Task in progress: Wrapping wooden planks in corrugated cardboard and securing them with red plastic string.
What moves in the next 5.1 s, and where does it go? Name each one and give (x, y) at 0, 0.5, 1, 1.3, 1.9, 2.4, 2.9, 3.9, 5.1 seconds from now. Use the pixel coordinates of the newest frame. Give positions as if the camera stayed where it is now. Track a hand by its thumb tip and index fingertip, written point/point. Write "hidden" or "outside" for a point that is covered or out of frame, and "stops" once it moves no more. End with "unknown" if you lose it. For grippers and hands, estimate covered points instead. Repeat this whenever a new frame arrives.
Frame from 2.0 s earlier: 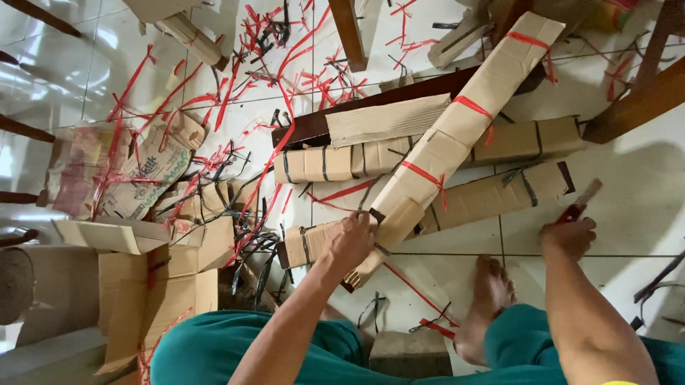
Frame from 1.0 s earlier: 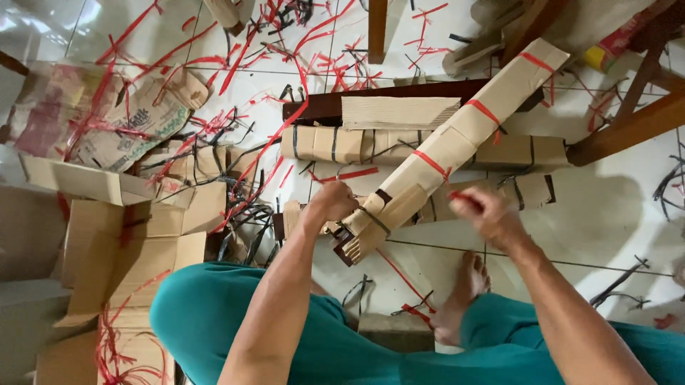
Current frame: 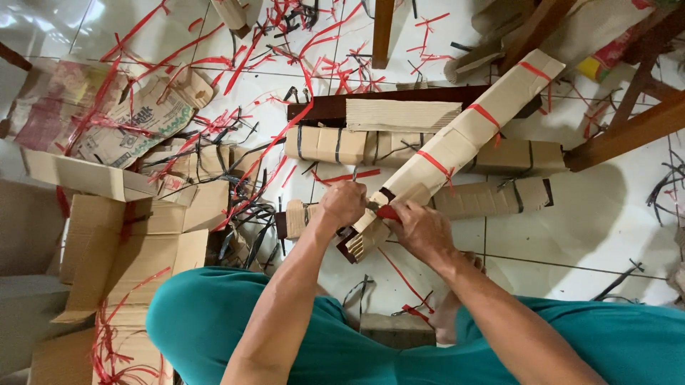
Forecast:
red-handled knife: (383, 211) (386, 209) (435, 165) (569, 213) (541, 270) (538, 279) (538, 279) hidden hidden
cardboard-wrapped plank tied with red string: (452, 150) (452, 151) (452, 153) (452, 153) (458, 150) (455, 149) (445, 148) (447, 187) (436, 199)
cardboard-wrapped plank tied with black string: (439, 203) (439, 203) (439, 203) (439, 203) (439, 203) (426, 211) (417, 231) stops
short black string piece: (355, 174) (354, 172) (340, 194) hidden hidden hidden hidden hidden hidden
left hand: (362, 205)/(360, 207) (358, 203)/(359, 205) (335, 188)/(329, 190) (268, 160)/(272, 165) (382, 220)/(359, 191) (374, 230)/(369, 187) (345, 206)/(351, 166) (328, 193)/(343, 162) (357, 201)/(359, 177)
right hand: (387, 225)/(392, 208) (384, 223)/(392, 208) (431, 183)/(443, 175) (566, 202)/(578, 215) (533, 266)/(542, 275) (501, 213)/(493, 188) (482, 232)/(488, 218) (493, 189)/(489, 165) (473, 111)/(467, 92)

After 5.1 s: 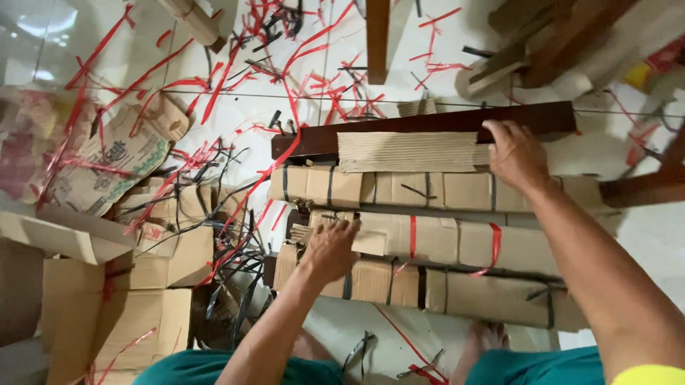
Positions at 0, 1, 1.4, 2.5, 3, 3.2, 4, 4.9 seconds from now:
dark wooden plank: (426, 126) (425, 125) (425, 125) (433, 139) (448, 224) (432, 224) (434, 221) (424, 215)
pale corrugated cardboard strip: (409, 152) (365, 165) (314, 277) (313, 292) (324, 298) (325, 301) (252, 323) (180, 229)
left hand: (355, 258)/(357, 228) (334, 286)/(333, 246) (342, 300)/(341, 259) (318, 258)/(308, 245) (247, 272)/(265, 280) (270, 286)/(282, 290) (228, 313)/(218, 309) (206, 314)/(196, 273)
right hand: (492, 148)/(485, 123) (393, 162)/(394, 159) (335, 201)/(331, 199) (402, 159)/(418, 121) (449, 240)/(440, 203) (454, 232)/(433, 206) (444, 236)/(414, 201) (450, 232)/(420, 185)

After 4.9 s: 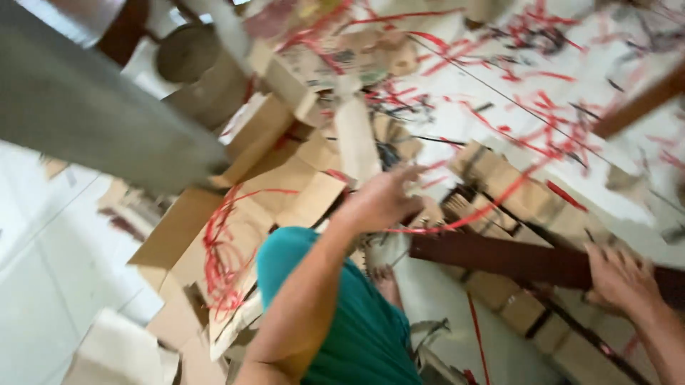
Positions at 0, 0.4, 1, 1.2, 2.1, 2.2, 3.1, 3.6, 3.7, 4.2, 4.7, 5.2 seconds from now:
dark wooden plank: (573, 269) (564, 257) (511, 242) (525, 243) (512, 251) (525, 261) (584, 279) stops
folded brown cardboard piece: (285, 83) (285, 83) (285, 83) (285, 83) (285, 83) (285, 83) (285, 83) (280, 80) (280, 78) (422, 100) (555, 213) (586, 278)
left hand: (420, 201)/(426, 169) (376, 192)/(371, 182) (419, 222)/(412, 234) (457, 219)/(454, 211) (421, 211)/(418, 206) (416, 191)/(404, 187) (330, 134)/(320, 112) (284, 94)/(264, 90) (274, 91)/(257, 87) (359, 118)/(364, 91) (448, 197)/(453, 196) (413, 225)/(412, 231)
right hand: (585, 301)/(588, 244) (564, 286)/(571, 233) (550, 236)/(538, 184) (545, 238)/(528, 190) (510, 267)/(503, 235) (515, 274)/(512, 244) (543, 302)/(534, 265) (543, 308)/(540, 273) (547, 306)/(539, 267) (564, 253)/(613, 193) (601, 263)/(605, 259) (659, 345)/(643, 340)

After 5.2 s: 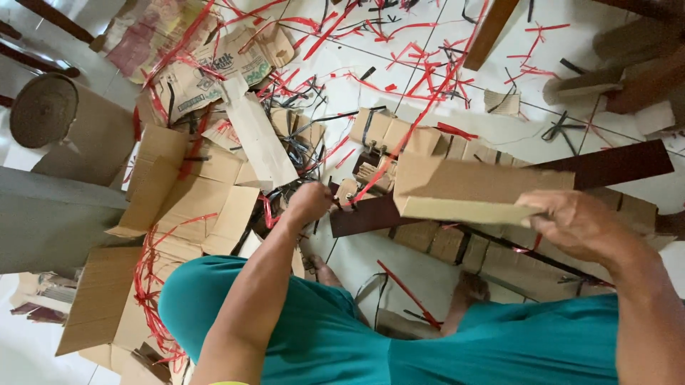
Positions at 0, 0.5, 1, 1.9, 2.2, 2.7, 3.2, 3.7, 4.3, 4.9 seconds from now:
folded brown cardboard piece: (482, 190) (454, 245) (443, 259) (436, 235) (443, 219) (452, 214) (450, 197) stops
long red plastic string: (398, 152) (403, 147) (335, 117) stops
left hand: (330, 198)/(333, 204) (310, 167)/(317, 169) (318, 180)/(320, 194) (340, 185)/(335, 198) (341, 185)/(339, 198) (348, 191)/(349, 206) (332, 188)/(320, 184) (416, 225)/(405, 176) (425, 217)/(407, 183) (425, 217)/(408, 185)
right hand: (537, 224)/(526, 226) (515, 266)/(480, 248) (494, 277)/(467, 265) (468, 251)/(452, 246) (473, 224)/(459, 216) (473, 219)/(465, 206) (459, 195)/(453, 173) (458, 197)/(450, 174) (461, 207)/(443, 178) (462, 205)/(443, 175)

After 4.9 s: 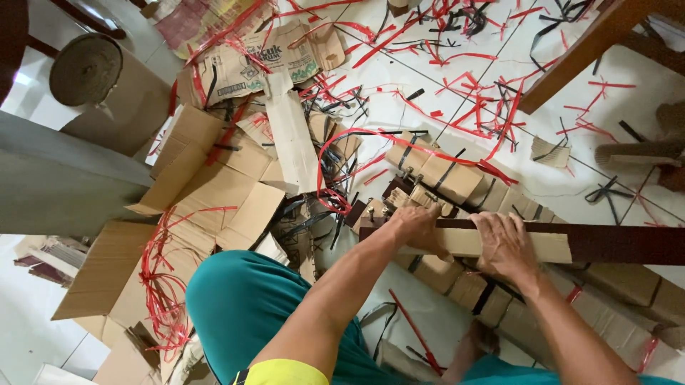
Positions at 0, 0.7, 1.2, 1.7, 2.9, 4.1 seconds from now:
dark wooden plank: (530, 233) (529, 237) (530, 235) (531, 236) (558, 238) (534, 238)
left hand: (450, 262)/(436, 222) (445, 257)/(439, 217) (449, 259)/(437, 220) (452, 262)/(433, 221) (456, 262)/(441, 224) (353, 206)/(361, 217)
right hand: (488, 253)/(474, 218) (490, 251)/(476, 220) (487, 253)/(474, 218) (485, 257)/(476, 221) (503, 262)/(518, 223) (514, 273)/(562, 246)

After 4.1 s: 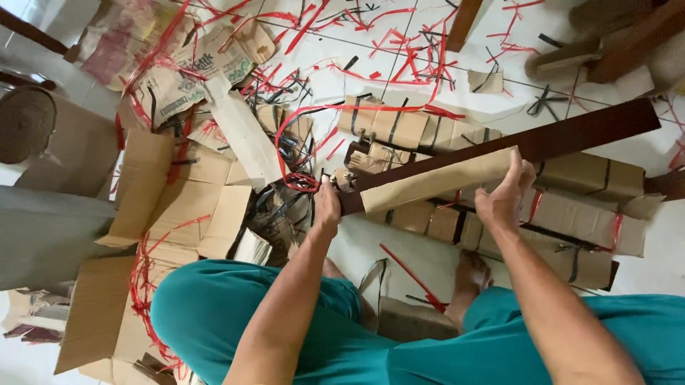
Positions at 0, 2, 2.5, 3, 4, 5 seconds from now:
dark wooden plank: (492, 155) hidden hidden (406, 152) (384, 171) (434, 161)
folded brown cardboard piece: (441, 181) hidden hidden (432, 167) (400, 189) (417, 185)
grey-brown creased cardboard strip: hidden outside outside outside (177, 293) (100, 294)
flattened brown cardboard box: (166, 225) (166, 225) (166, 225) (166, 225) (166, 225) (180, 230)
left hand: (324, 178)/(335, 189) (231, 354)/(251, 332) outside outside (243, 239)/(223, 227) (112, 353)/(99, 337)

